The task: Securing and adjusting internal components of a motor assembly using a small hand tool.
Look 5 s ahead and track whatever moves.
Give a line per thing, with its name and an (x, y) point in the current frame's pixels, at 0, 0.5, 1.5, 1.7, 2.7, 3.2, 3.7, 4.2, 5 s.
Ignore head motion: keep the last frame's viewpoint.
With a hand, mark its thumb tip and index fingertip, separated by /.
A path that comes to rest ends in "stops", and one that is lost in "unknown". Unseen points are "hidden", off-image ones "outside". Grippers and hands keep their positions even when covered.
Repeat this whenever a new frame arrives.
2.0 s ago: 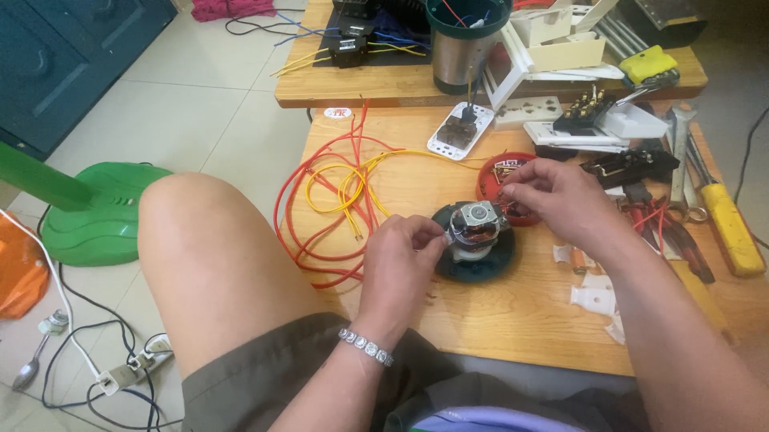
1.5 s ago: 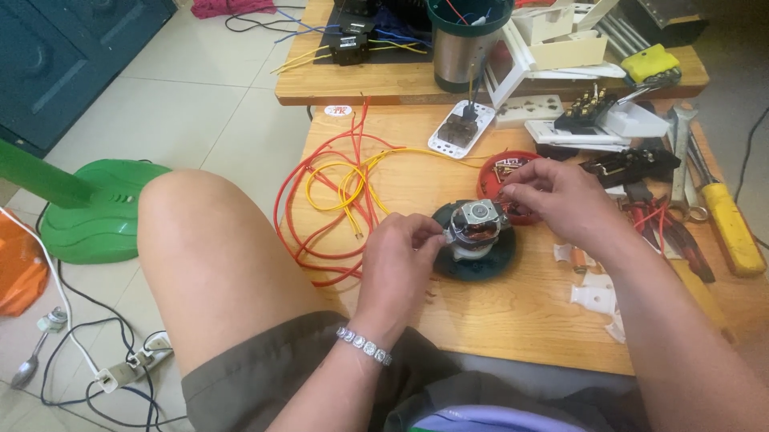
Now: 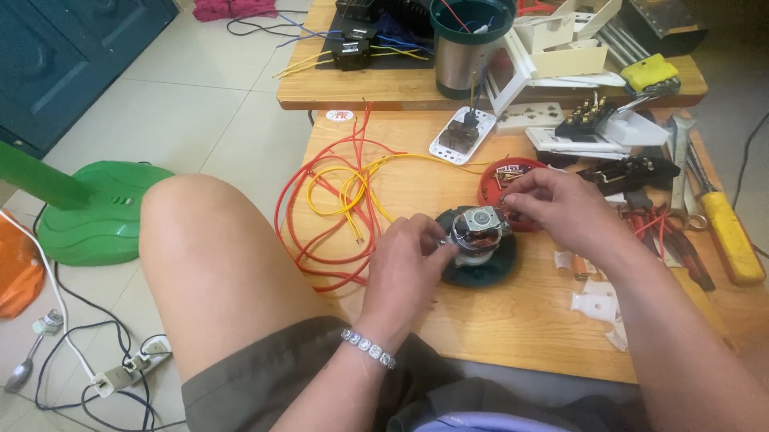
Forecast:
right hand: (513, 201)/(510, 196) (515, 206)/(511, 201) (513, 228)/(521, 226) (513, 228)/(522, 229) (512, 223)/(518, 229) (514, 227)/(517, 228) (510, 223)/(521, 230) (511, 223)/(520, 225) (513, 231)/(511, 226)

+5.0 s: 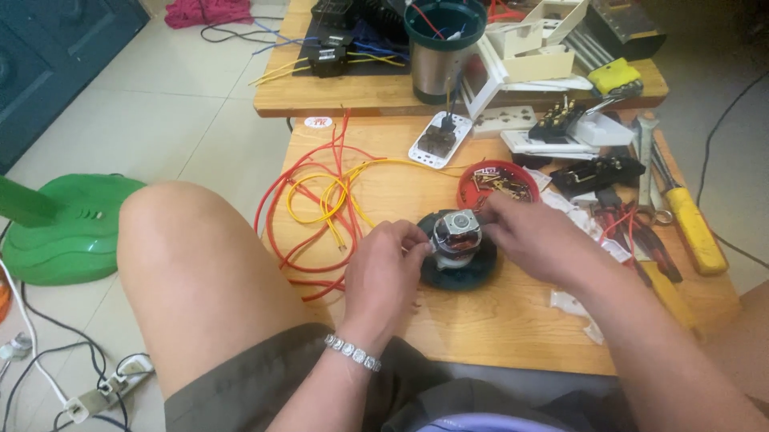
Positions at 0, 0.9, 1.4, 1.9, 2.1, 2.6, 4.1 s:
right hand: (489, 233)/(487, 228) (488, 229)/(501, 231) (490, 223)/(495, 229) (490, 224)/(500, 237) (488, 222)/(493, 233) (488, 220)/(495, 236) (523, 223)/(537, 231)

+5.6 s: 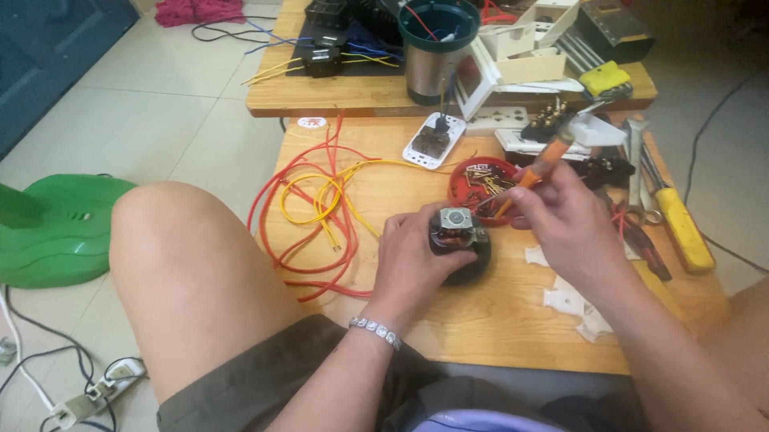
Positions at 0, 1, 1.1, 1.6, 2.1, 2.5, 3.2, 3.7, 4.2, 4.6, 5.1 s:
motor assembly with dark green round base: (455, 239) (450, 234) (450, 234) (450, 234) (450, 234) (460, 245) (455, 238) (448, 236) (450, 240) (444, 223) (450, 215)
small orange screwdriver: (532, 175) (521, 177) (520, 177) (517, 177) (504, 177) (501, 165) (503, 179) (543, 199) (510, 220) (512, 219) (510, 210)
left hand: (468, 262)/(452, 210) (472, 255)/(444, 181) (472, 255)/(445, 181) (468, 254)/(445, 182) (470, 254)/(446, 182) (501, 173)/(486, 142) (472, 257)/(468, 194) (439, 186)/(407, 205) (474, 205)/(424, 220) (439, 210)/(419, 207) (454, 196)/(381, 186)
right hand: (520, 194)/(518, 180) (512, 193)/(511, 182) (509, 193)/(508, 181) (507, 191)/(508, 179) (491, 197)/(501, 181) (476, 197)/(495, 191) (473, 200)/(491, 190) (507, 196)/(508, 178) (465, 206)/(477, 201) (465, 210)/(491, 201) (455, 209)/(489, 184)

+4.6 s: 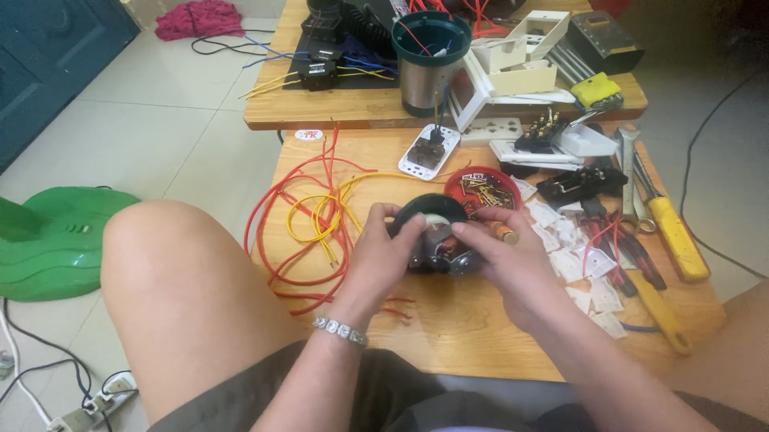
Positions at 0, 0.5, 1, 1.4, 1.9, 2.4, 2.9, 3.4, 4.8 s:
motor assembly with dark green round base: (433, 234) (438, 226) (422, 229) (402, 219) (402, 221) (405, 219) (405, 218) (407, 217) (412, 211)
small orange screwdriver: (499, 229) (497, 221) (481, 223) (493, 214) (461, 238) (464, 240) (466, 240) (467, 237) (469, 233)
left hand: (427, 221)/(408, 218) (441, 207)/(370, 198) (415, 205)/(420, 223) (395, 195)/(403, 215) (400, 196)/(398, 219) (405, 200)/(396, 220) (404, 199)/(396, 220) (405, 197)/(398, 220) (419, 195)/(400, 210)
right hand: (452, 222)/(478, 211) (443, 221)/(476, 194) (427, 242)/(466, 193) (493, 235)/(486, 199) (465, 250)/(464, 243) (472, 253)/(468, 248) (476, 254)/(471, 249) (478, 250)/(471, 247) (488, 244)/(471, 251)

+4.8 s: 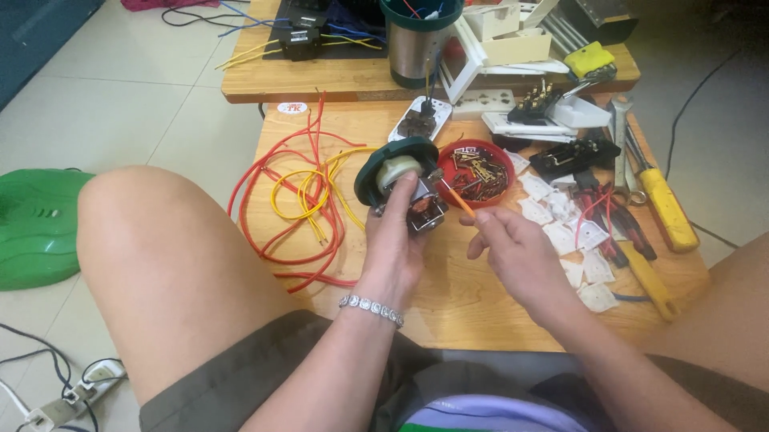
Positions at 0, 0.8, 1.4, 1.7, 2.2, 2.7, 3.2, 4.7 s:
motor assembly with dark green round base: (405, 184) (441, 188) (461, 194) (449, 198) (443, 200) (427, 194) (418, 182) (422, 187)
small orange screwdriver: (464, 205) (482, 207) (504, 201) (485, 208) (481, 207) (470, 205) stops
left hand: (412, 165)/(393, 184) (457, 178)/(428, 187) (490, 258)/(446, 134) (462, 243)/(443, 135) (455, 236)/(441, 141) (454, 226)/(419, 146) (451, 220)/(402, 134) (449, 224)/(409, 138)
right hand: (483, 216)/(465, 224) (459, 203)/(464, 214) (471, 210)/(472, 201) (450, 226)/(470, 225) (443, 231)/(469, 224) (437, 220)/(456, 207) (463, 227)/(460, 198) (467, 224)/(465, 201)

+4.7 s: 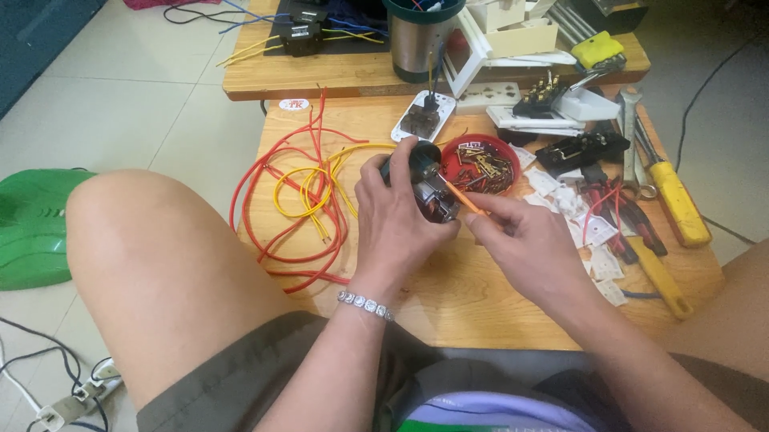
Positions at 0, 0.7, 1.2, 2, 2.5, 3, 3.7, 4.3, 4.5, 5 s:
left hand: (452, 222)/(410, 134) (451, 228)/(420, 138) (454, 229)/(420, 141) (452, 230)/(420, 140) (460, 230)/(422, 141) (453, 234)/(414, 139) (467, 232)/(417, 141) (458, 231)/(418, 141) (451, 230)/(411, 138) (448, 228)/(414, 139)
right hand: (470, 222)/(468, 199) (485, 210)/(478, 221) (488, 207)/(486, 212) (470, 231)/(471, 214) (488, 216)/(468, 217) (468, 242)/(463, 204) (472, 219)/(464, 202) (471, 212)/(467, 204) (475, 235)/(470, 202) (482, 214)/(464, 191)

